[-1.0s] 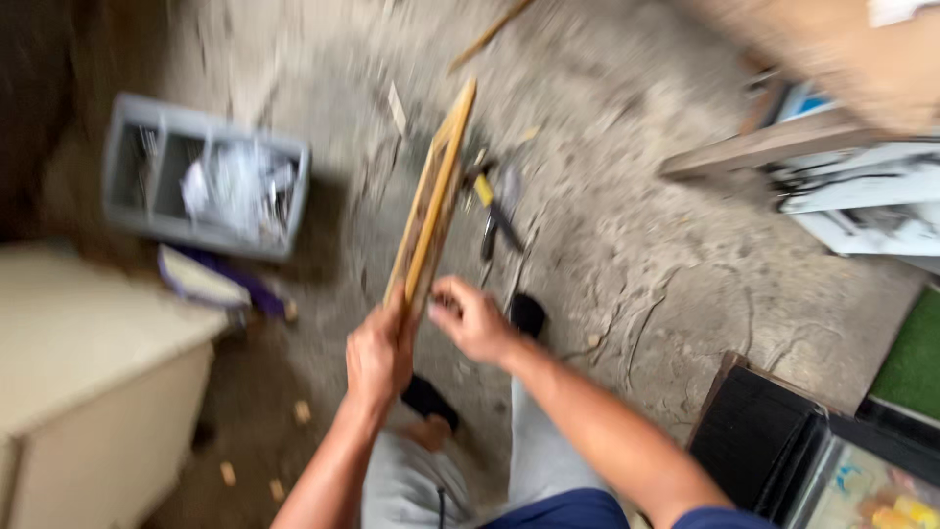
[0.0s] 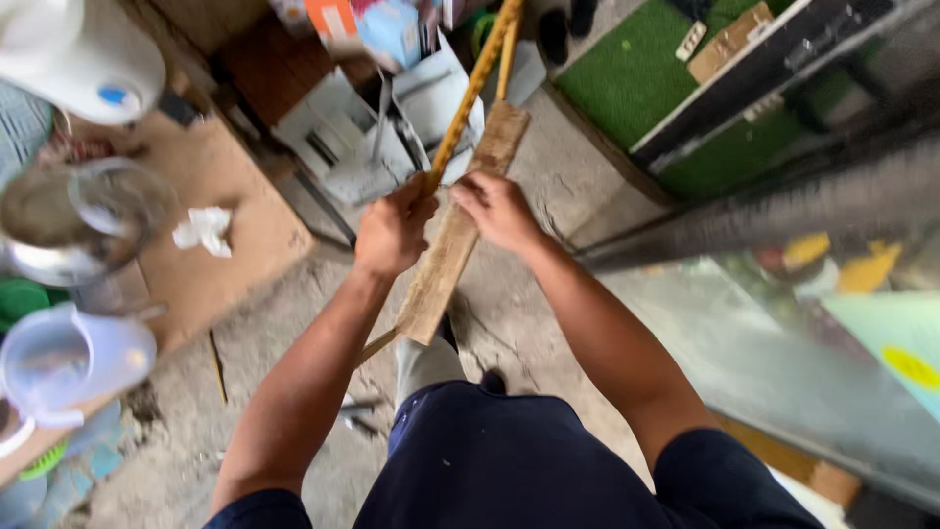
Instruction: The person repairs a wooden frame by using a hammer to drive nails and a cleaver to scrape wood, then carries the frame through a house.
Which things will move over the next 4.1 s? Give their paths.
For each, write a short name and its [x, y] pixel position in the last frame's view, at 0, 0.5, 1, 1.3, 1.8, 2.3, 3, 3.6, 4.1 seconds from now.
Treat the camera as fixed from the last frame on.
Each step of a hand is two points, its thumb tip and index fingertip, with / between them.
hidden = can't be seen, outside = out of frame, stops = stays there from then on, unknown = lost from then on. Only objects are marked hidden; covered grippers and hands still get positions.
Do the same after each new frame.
wooden frame with yellow slats and plank: [448, 213] outside outside outside outside outside outside outside outside
left hand: [433, 203]/[432, 185] outside outside outside outside outside outside outside outside
right hand: [457, 195]/[458, 192] outside outside outside outside outside outside outside outside

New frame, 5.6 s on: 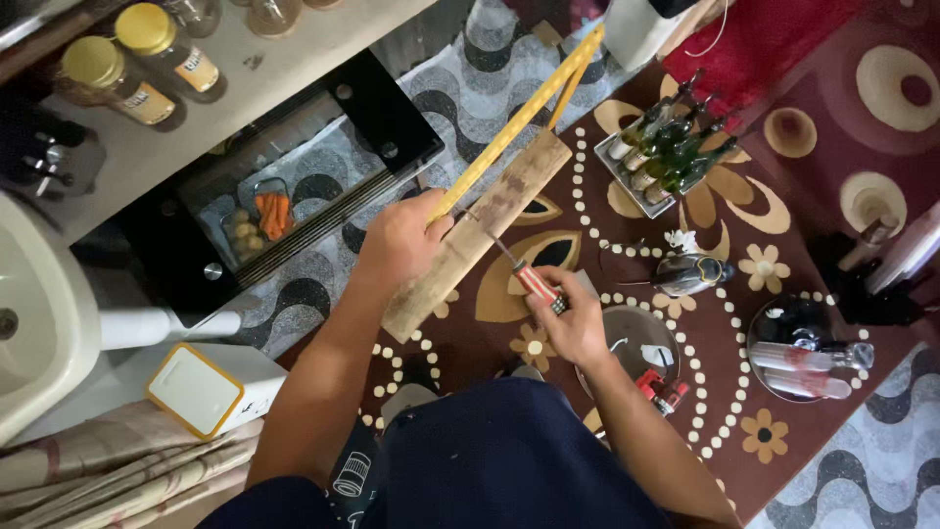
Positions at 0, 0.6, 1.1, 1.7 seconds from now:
wooden frame with yellow slats and plank: [467, 217] [455, 215] [414, 207] [361, 205]
screwdriver with red and white handle: [529, 276] [509, 260] [495, 235] [452, 211]
left hand: [449, 219]/[444, 200] [434, 222]/[426, 199] [404, 206]/[395, 183] [345, 174]/[329, 164]
right hand: [530, 295]/[536, 271] [516, 283]/[523, 256] [537, 253]/[530, 243] [486, 233]/[487, 222]

